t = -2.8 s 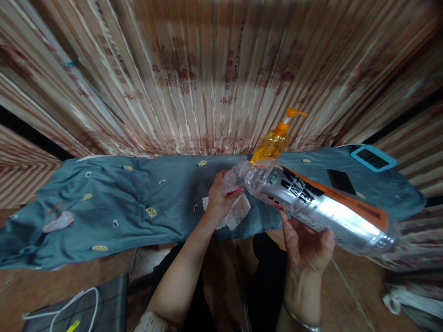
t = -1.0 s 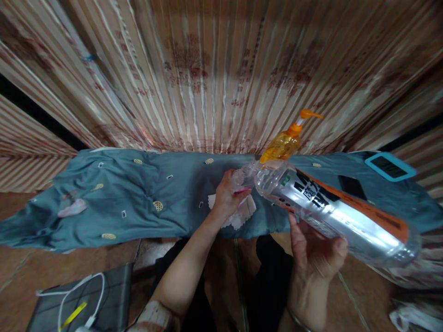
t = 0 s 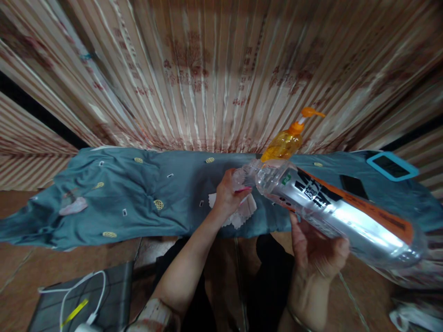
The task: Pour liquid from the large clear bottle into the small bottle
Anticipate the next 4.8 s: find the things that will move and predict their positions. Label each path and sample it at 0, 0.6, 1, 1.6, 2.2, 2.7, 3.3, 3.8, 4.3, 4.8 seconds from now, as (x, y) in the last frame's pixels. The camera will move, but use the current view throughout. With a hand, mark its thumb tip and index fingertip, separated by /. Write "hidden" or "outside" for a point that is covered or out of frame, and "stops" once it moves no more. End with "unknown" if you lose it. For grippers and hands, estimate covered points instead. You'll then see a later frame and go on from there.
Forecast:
large clear bottle with silver and orange label: (337, 213) (337, 213) (336, 213) (336, 215) (328, 208) (330, 216) (328, 218) (327, 215) (328, 213) (327, 211)
right hand: (343, 238)/(332, 207) (343, 237)/(334, 205) (342, 237)/(333, 204) (337, 237)/(333, 208) (337, 232)/(333, 200) (338, 240)/(339, 207) (336, 239)/(341, 210) (338, 237)/(347, 212) (342, 235)/(344, 206) (342, 231)/(344, 204)

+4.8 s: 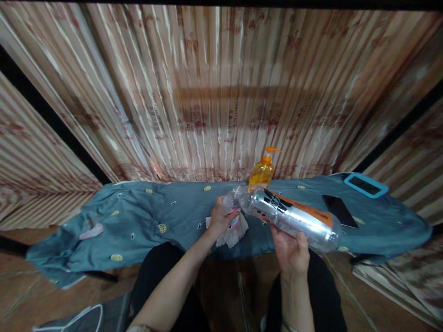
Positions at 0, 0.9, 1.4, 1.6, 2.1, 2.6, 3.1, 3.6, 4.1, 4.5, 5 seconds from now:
large clear bottle with silver and orange label: (290, 217) (297, 221) stops

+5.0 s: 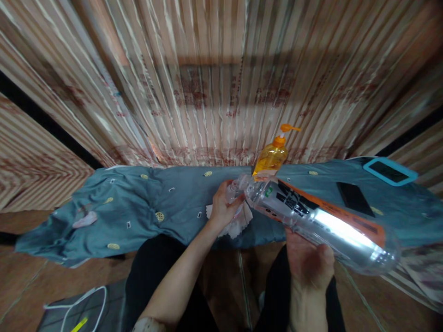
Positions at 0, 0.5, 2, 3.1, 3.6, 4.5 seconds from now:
right hand: (323, 239)/(329, 206) (324, 241)/(334, 210) (321, 241)/(333, 210) (328, 254)/(330, 214) (327, 247)/(332, 210) (326, 244)/(332, 210)

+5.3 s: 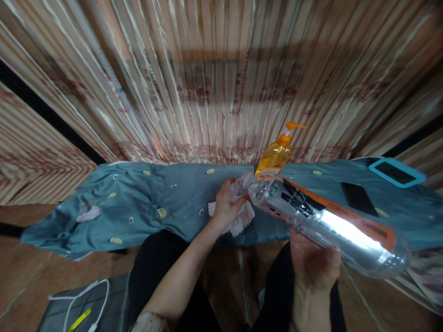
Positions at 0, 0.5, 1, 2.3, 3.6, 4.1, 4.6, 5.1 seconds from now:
right hand: (334, 244)/(341, 210) (333, 243)/(340, 209) (333, 244)/(340, 210) (332, 245)/(336, 210) (329, 244)/(331, 210) (329, 244)/(329, 211) (329, 243)/(326, 209) (326, 243)/(328, 214)

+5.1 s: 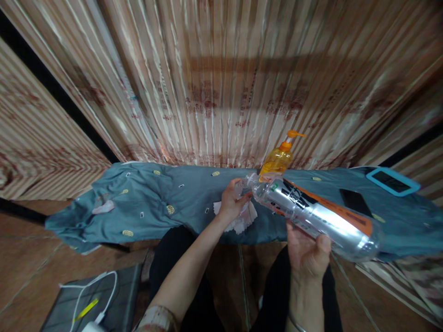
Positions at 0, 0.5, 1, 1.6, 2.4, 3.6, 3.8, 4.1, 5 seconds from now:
large clear bottle with silver and orange label: (316, 217) (315, 214) (316, 211) (317, 211) (318, 210) (323, 207) stops
right hand: (321, 232)/(324, 210) (322, 228)/(325, 208) (327, 225)/(327, 203) (329, 225)/(330, 202) (331, 224)/(331, 205) (333, 215)/(331, 201) (330, 217)/(331, 202) (333, 220)/(332, 203) (330, 221)/(328, 203)

